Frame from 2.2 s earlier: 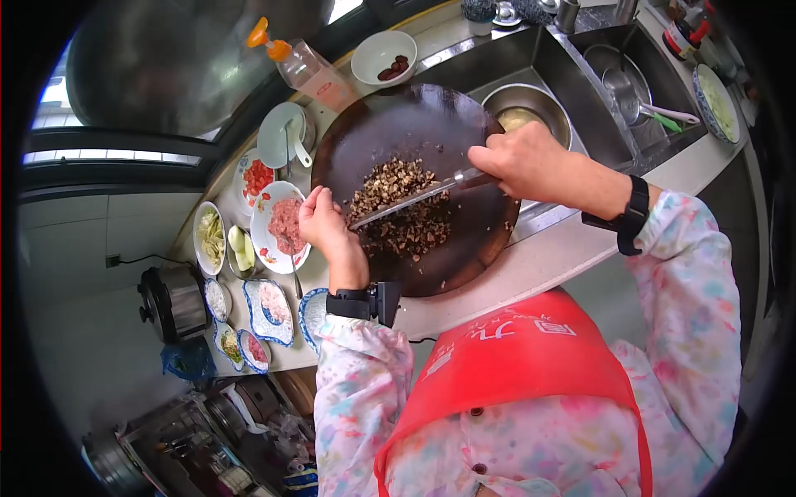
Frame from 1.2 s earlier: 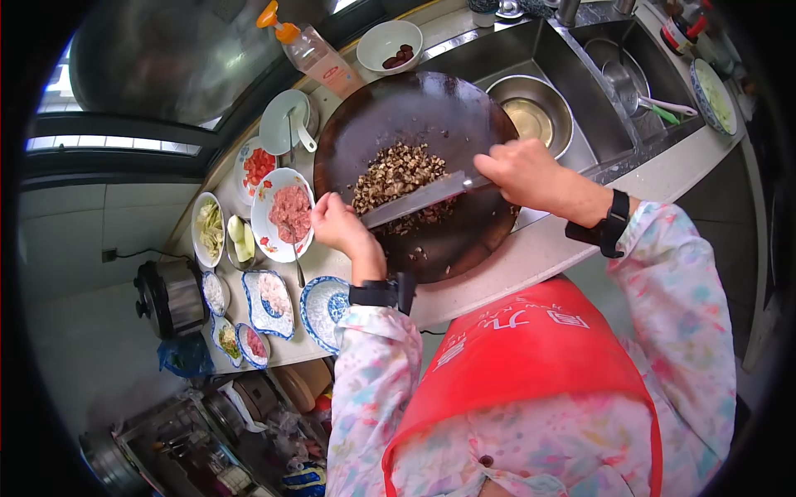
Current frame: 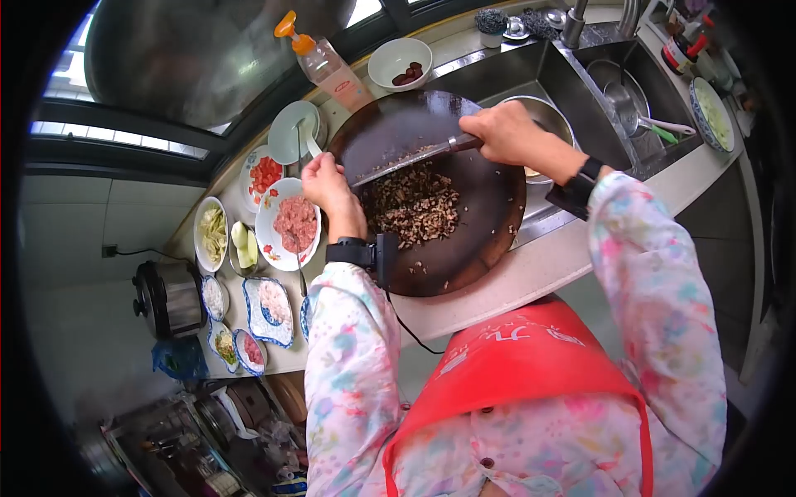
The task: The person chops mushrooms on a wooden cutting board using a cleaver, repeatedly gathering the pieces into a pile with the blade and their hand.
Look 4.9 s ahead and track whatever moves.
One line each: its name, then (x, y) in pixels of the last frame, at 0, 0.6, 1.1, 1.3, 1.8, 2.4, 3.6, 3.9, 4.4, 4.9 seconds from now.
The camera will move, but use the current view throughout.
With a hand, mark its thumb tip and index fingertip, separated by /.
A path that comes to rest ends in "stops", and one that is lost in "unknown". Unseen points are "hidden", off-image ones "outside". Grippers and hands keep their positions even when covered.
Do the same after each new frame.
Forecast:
steel cleaver with dark handle: (410, 162) (421, 200) (413, 224) (424, 227) (417, 203) (427, 192) (462, 172) (441, 174) (382, 265) (386, 270)
left hand: (328, 155)/(326, 156) (338, 179)/(335, 179) (328, 203)/(328, 204) (340, 204)/(336, 206) (334, 190)/(334, 190) (368, 258)/(356, 248) (405, 214)/(400, 207) (389, 236)/(383, 233) (383, 262)/(383, 259) (381, 264)/(381, 263)
right hand: (481, 138)/(475, 133) (499, 194)/(491, 176) (495, 213)/(485, 197) (498, 216)/(494, 202) (492, 189)/(488, 177) (506, 200)/(505, 186) (495, 237)/(504, 227) (487, 253)/(495, 224) (446, 305)/(428, 269) (452, 300)/(431, 268)

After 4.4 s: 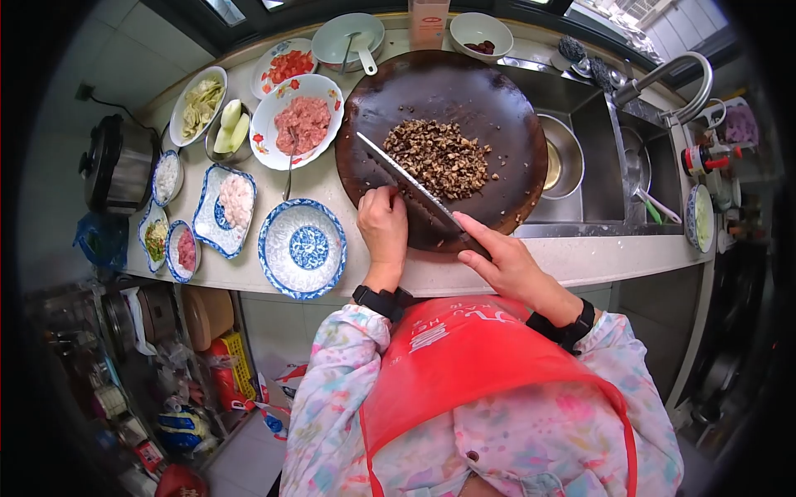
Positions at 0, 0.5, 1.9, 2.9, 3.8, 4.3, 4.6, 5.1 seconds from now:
steel cleaver with dark handle: (412, 191) (414, 198) (538, 178) (448, 169) (460, 216) (457, 171) (450, 148) (469, 165)
left hand: (394, 196)/(395, 193) (390, 196)/(391, 195) (406, 167)/(393, 144) (390, 99)/(389, 99) (375, 161)/(373, 162) (371, 114)/(371, 118) (364, 110)/(365, 113) (385, 116)/(388, 118)
right hand: (463, 257)/(460, 214) (471, 255)/(464, 214) (561, 246)/(560, 217) (508, 212)/(494, 178) (530, 227)/(535, 213) (528, 184)/(529, 173) (531, 158)/(530, 148) (539, 177)/(539, 169)

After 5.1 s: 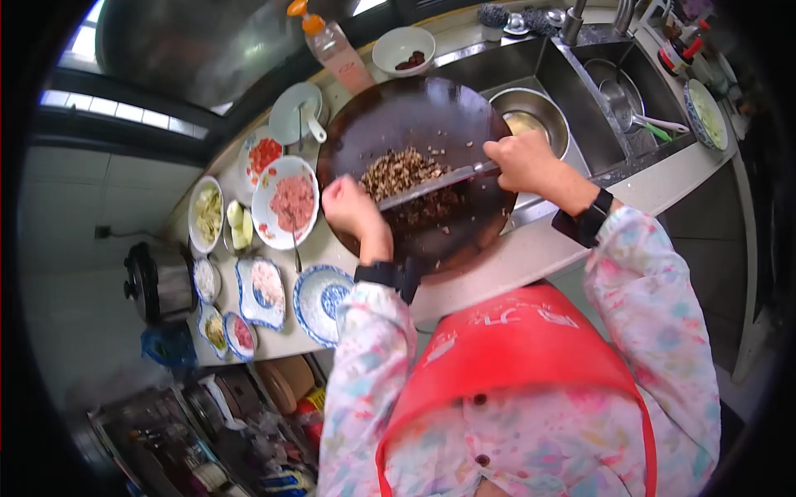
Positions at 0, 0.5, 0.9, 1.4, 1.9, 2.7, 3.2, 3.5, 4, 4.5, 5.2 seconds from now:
steel cleaver with dark handle: (432, 186) (432, 195) (432, 188) (410, 155) (424, 183) (432, 202) (425, 181) (424, 192) (428, 202) (427, 207) (422, 202)
left hand: (344, 175)/(348, 175) (347, 178)/(347, 180) (345, 168)/(344, 171) (327, 142)/(326, 145) (340, 161)/(339, 164) (345, 174)/(343, 176) (345, 151)/(341, 153) (345, 165)/(345, 167) (341, 171)/(340, 174) stops
right hand: (502, 166)/(499, 158) (505, 179)/(504, 169) (504, 179)/(503, 169) (480, 140)/(475, 134) (502, 180)/(498, 163) (510, 207)/(509, 193) (501, 184)/(499, 172) (506, 191)/(504, 180) (508, 210)/(505, 197) (509, 208)/(504, 193) (505, 196)/(497, 185)

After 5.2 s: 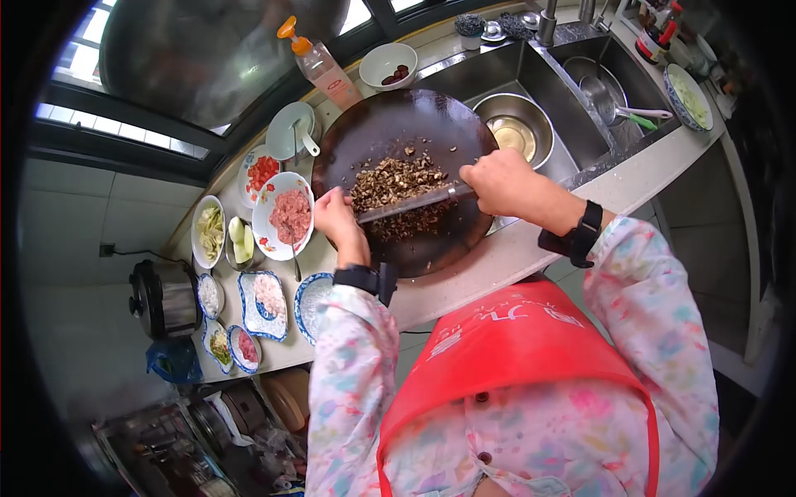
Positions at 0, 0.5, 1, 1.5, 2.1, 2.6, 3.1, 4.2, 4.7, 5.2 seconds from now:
steel cleaver with dark handle: (410, 205) (416, 244) (406, 205) (411, 190) (407, 181) (407, 182) (426, 198) (421, 156) (408, 163) (383, 245)
pile of chopped mushrooms: (402, 198) (402, 198) (402, 198) (402, 198) (402, 198) (402, 198) (402, 198) (391, 185) (361, 196) (317, 249)
left hand: (335, 186)/(336, 189) (335, 214)/(334, 217) (327, 186)/(327, 188) (331, 170)/(331, 173) (325, 157)/(324, 162) (333, 161)/(332, 164) (387, 190)/(385, 181) (366, 159)/(363, 155) (358, 215)/(358, 213) (370, 246)/(369, 243)
right hand: (487, 192)/(479, 182) (495, 235)/(491, 225) (481, 198)/(474, 189) (482, 183)/(478, 172) (487, 170)/(480, 160) (485, 173)/(479, 163) (494, 207)/(491, 194) (479, 188)/(477, 166) (478, 225)/(473, 193) (458, 271)/(433, 243)

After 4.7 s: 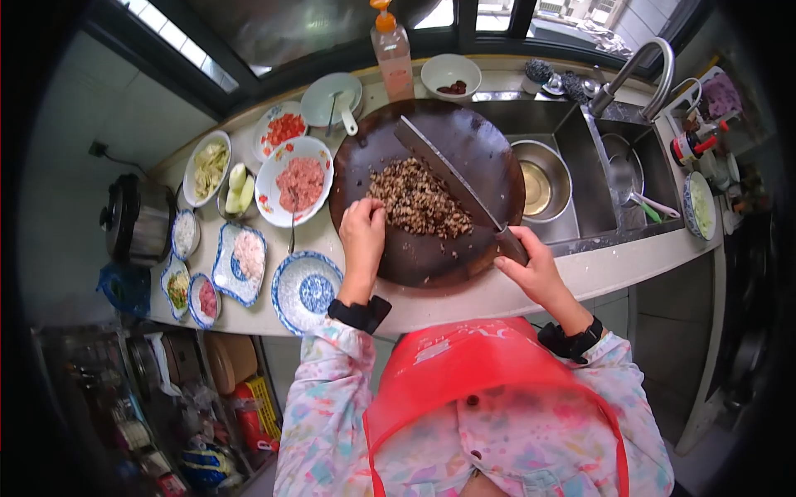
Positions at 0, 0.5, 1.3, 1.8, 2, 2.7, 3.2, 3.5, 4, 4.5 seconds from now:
steel cleaver with dark handle: (453, 180) (400, 249) (399, 248) (420, 217) (434, 215) (517, 224) (431, 188) (418, 182) (418, 167) (486, 167)
pile of chopped mushrooms: (419, 199) (371, 239) (371, 239) (371, 239) (371, 239) (371, 239) (399, 232) (400, 223) (415, 215) (413, 202)
left hand: (379, 210)/(379, 207) (379, 244)/(378, 240) (375, 243)/(375, 241) (403, 243)/(398, 235) (455, 244)/(451, 234) (380, 221)/(371, 211) (414, 233)/(410, 221) (453, 263)/(455, 256) (499, 262)/(500, 254) (458, 242)/(458, 233)
right hand: (498, 260)/(502, 230) (464, 297)/(450, 263) (465, 291)/(449, 257) (476, 270)/(469, 231) (490, 267)/(485, 233) (535, 283)/(544, 254) (482, 262)/(478, 220) (465, 227)/(457, 192) (478, 213)/(465, 178) (522, 226)/(520, 194)

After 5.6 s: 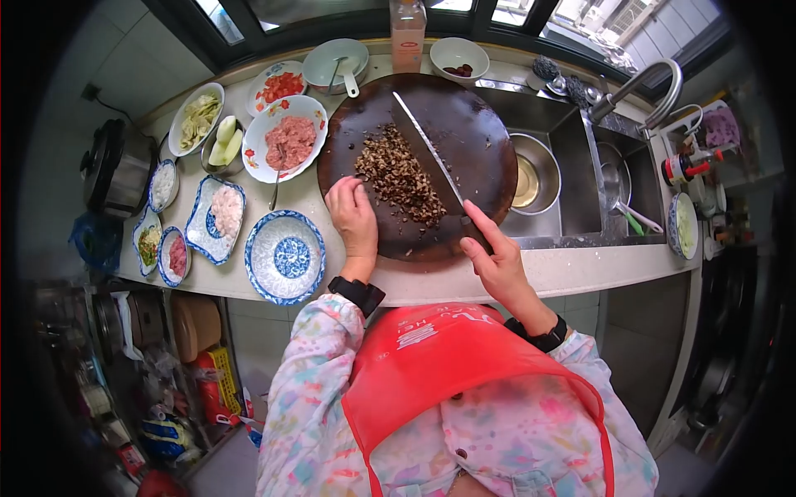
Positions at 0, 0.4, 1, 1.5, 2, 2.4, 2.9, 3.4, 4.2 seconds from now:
steel cleaver with dark handle: (428, 155) (397, 142) (417, 134) (501, 136) (457, 135) (500, 126) (439, 143) (431, 165) (419, 171)
pile of chopped mushrooms: (399, 175) (392, 178) (416, 186) (415, 176) stops
left hand: (361, 187)/(359, 182) (350, 193)/(349, 190) (401, 148)/(393, 135) (395, 108)/(396, 101) (353, 133)/(353, 124) (348, 136)/(343, 120) (379, 115)/(376, 101) (371, 108)/(368, 108) (350, 126)/(346, 129)
right hand: (465, 242)/(469, 205) (447, 196)/(440, 163) (460, 193)/(453, 163) (532, 188)/(533, 170) (491, 194)/(491, 168) (527, 192)/(531, 162) (486, 209)/(484, 172) (490, 193)/(499, 173) (491, 180)/(493, 170)

